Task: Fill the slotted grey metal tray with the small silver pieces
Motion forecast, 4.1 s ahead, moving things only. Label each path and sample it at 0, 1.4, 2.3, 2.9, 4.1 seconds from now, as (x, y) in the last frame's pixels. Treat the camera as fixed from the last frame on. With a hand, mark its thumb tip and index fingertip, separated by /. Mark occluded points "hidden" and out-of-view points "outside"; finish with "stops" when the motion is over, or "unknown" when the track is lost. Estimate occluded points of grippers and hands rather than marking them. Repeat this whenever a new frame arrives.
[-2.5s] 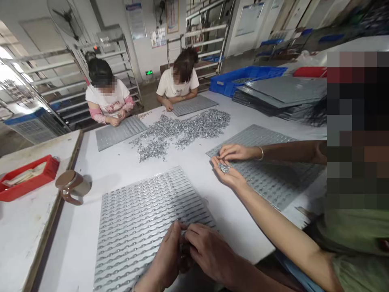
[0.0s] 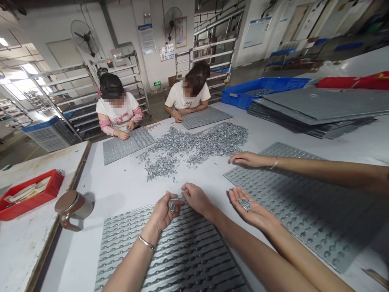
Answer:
handful of small silver pieces: (173, 206) (173, 212) (182, 226) hidden hidden
left hand: (169, 191)/(176, 196) (175, 195)/(176, 202) (189, 211)/(186, 216) (187, 223)/(184, 218) (183, 212)/(179, 214)

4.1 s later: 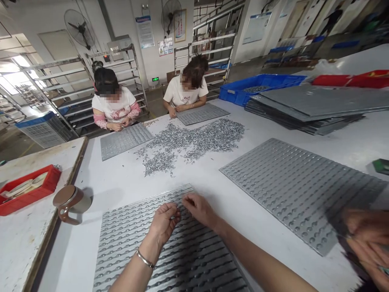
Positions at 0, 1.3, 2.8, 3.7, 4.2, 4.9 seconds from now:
handful of small silver pieces: hidden (171, 224) (171, 221) hidden hidden (176, 233)
left hand: (179, 206)/(176, 207) (177, 206)/(178, 211) (176, 208)/(175, 208) (193, 224)/(195, 230) (193, 229)/(188, 226) (182, 217)/(179, 221)
right hand: (182, 199)/(182, 204) (187, 200)/(185, 199) (190, 201)/(189, 204) (196, 232)/(195, 236) (194, 232)/(190, 234) (192, 206)/(191, 208)

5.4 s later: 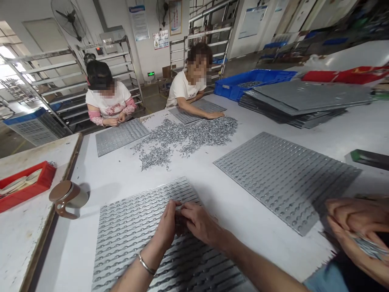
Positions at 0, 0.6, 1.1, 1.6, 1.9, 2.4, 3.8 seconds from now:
handful of small silver pieces: (179, 217) hidden hidden (177, 218) (186, 224) hidden hidden
left hand: (172, 198)/(183, 205) (190, 216)/(191, 228) (183, 210)/(182, 216) (168, 201)/(178, 206) (176, 203)/(186, 210) (192, 220)/(189, 228) (179, 214)/(184, 219)
right hand: (186, 219)/(179, 222) (192, 219)/(190, 223) (190, 205)/(188, 208) (185, 204)/(181, 202) (191, 224)/(187, 229) (193, 221)/(191, 229) (195, 210)/(195, 215)

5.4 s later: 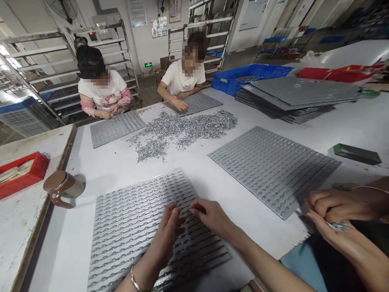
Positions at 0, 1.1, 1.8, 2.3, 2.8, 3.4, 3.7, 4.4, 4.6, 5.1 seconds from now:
handful of small silver pieces: hidden (154, 149) (154, 155) (170, 203) hidden hidden hidden hidden hidden hidden
right hand: (192, 211)/(190, 214) (150, 155)/(154, 148) (154, 155)/(153, 157) (171, 191)/(172, 196) (198, 208)/(197, 213) (189, 203)/(188, 204) (191, 229)/(190, 234) (192, 209)/(193, 212) (194, 233)/(192, 237) (196, 213)/(195, 218)

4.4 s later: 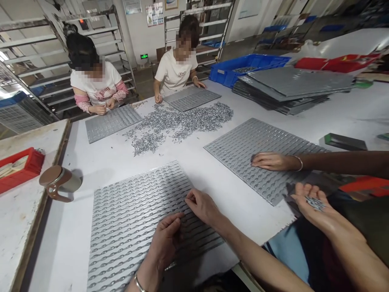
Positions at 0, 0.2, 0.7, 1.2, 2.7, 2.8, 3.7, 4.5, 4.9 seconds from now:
left hand: (182, 219)/(183, 214) (185, 222)/(181, 226) (183, 218)/(182, 222) (185, 222)/(181, 227) (196, 234)/(189, 241) (190, 226)/(190, 232) (185, 226)/(183, 225) (183, 221)/(183, 226) (193, 232)/(189, 231)
right hand: (187, 199)/(188, 202) (188, 220)/(186, 224) (191, 203)/(190, 207) (190, 205)/(190, 208) (197, 236)/(197, 239) (196, 221)/(196, 226) (190, 207)/(194, 211) (196, 210)/(195, 213) (195, 231)/(195, 235)

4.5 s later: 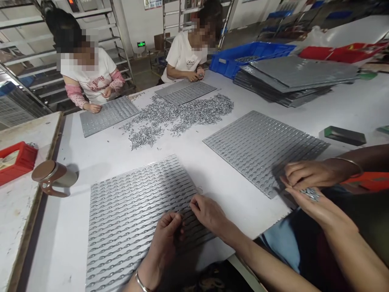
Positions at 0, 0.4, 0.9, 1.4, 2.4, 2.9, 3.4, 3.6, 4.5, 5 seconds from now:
handful of small silver pieces: hidden hidden hidden hidden (186, 235) (182, 238) (190, 237) (191, 239) (196, 249) (193, 247)
left hand: (181, 215)/(181, 220) (190, 225)/(186, 224) (182, 218)/(184, 218) (188, 226)/(184, 235) (177, 213)/(192, 219) (171, 216)/(187, 221) (183, 219)/(202, 226) (202, 248)/(201, 243) (193, 233)/(200, 231) (191, 230)/(192, 233)
right hand: (193, 203)/(192, 207) (193, 224)/(192, 228) (196, 211)/(196, 217) (194, 217)/(195, 221) (196, 212)/(198, 218) (197, 212)/(196, 215) (197, 246)/(195, 253) (201, 225)/(202, 231) (200, 236)/(200, 244) (203, 226)/(201, 228)

